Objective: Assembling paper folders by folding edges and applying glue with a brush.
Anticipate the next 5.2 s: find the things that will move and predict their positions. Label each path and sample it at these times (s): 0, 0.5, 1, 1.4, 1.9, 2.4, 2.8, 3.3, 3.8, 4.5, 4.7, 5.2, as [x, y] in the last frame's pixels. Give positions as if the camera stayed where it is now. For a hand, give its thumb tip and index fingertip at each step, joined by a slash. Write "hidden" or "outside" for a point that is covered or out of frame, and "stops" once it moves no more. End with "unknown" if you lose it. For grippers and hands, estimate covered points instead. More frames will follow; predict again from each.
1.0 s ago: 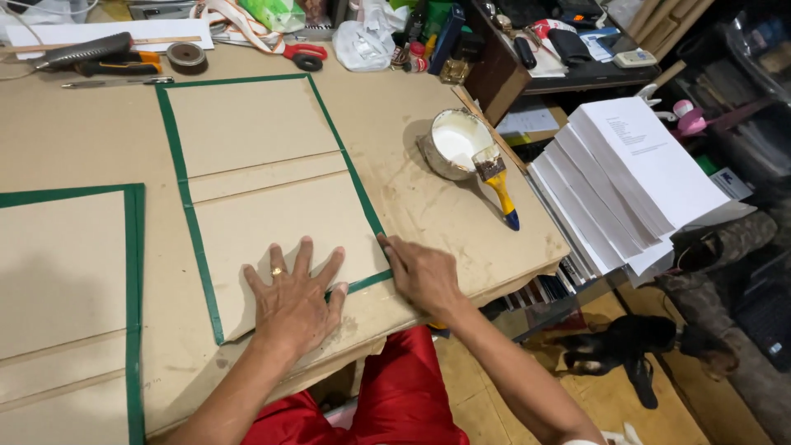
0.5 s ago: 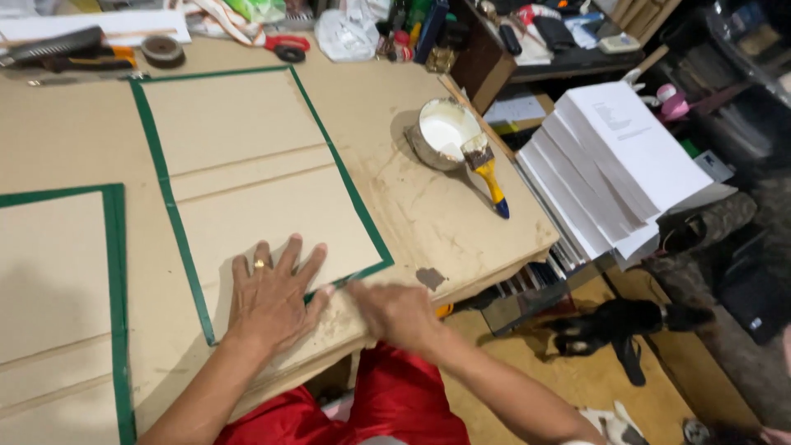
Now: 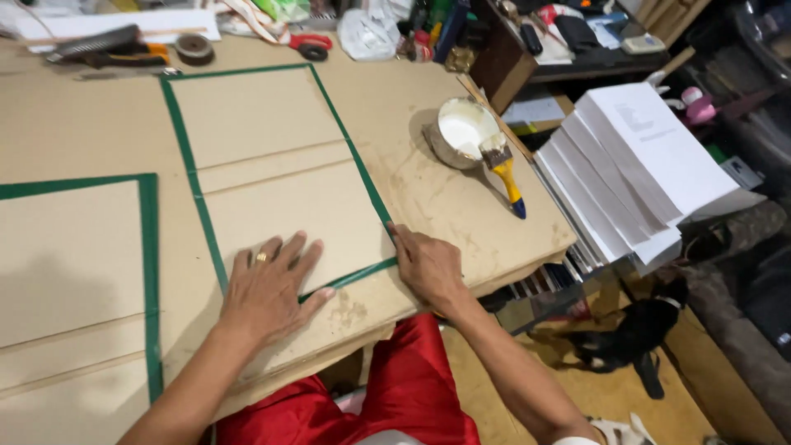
small red creasing tool: [394, 232] [325, 287] [346, 262] [362, 243] [334, 258] [305, 274] [279, 287] [236, 307] [186, 330] [354, 259] [388, 245] [402, 240]
left hand: [326, 288]/[319, 249] [308, 279]/[314, 251] [287, 297]/[290, 260] [272, 318]/[255, 261] [248, 310]/[250, 267] [241, 321]/[238, 268] [236, 325]/[235, 270] [223, 336]/[229, 274] [226, 334]/[228, 273] [228, 323]/[229, 274] stops
right hand: [386, 254]/[384, 245] [347, 294]/[339, 273] [353, 270]/[347, 250] [360, 262]/[352, 248] [342, 274]/[327, 262] [317, 318]/[283, 295] [320, 285]/[316, 269] [295, 303]/[289, 284] [256, 325]/[242, 302] [351, 280]/[348, 265] [407, 254]/[407, 238] [308, 303]/[298, 282]

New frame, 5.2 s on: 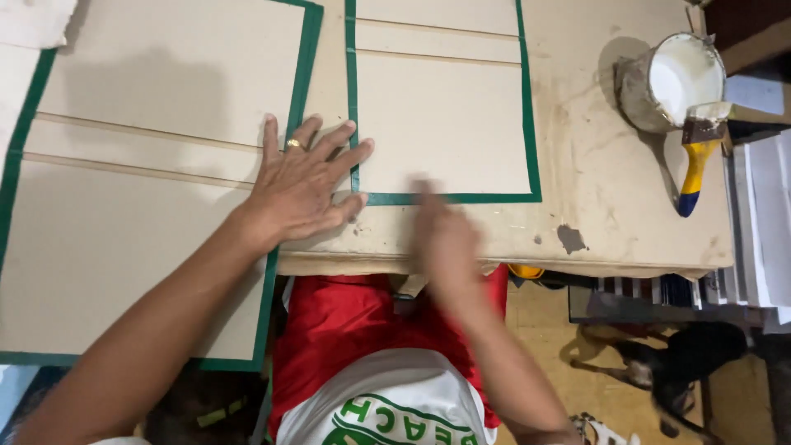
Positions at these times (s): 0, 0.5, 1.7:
green-edged cardboard folder: [438, 49] [433, 45] [195, 203]
small red creasing tool: [567, 189] [575, 189] [529, 337]
left hand: [359, 202]/[369, 150] [356, 160]/[353, 114] [85, 362]/[101, 319]
right hand: [427, 212]/[423, 188] [574, 183]/[585, 182] [294, 338]/[286, 322]

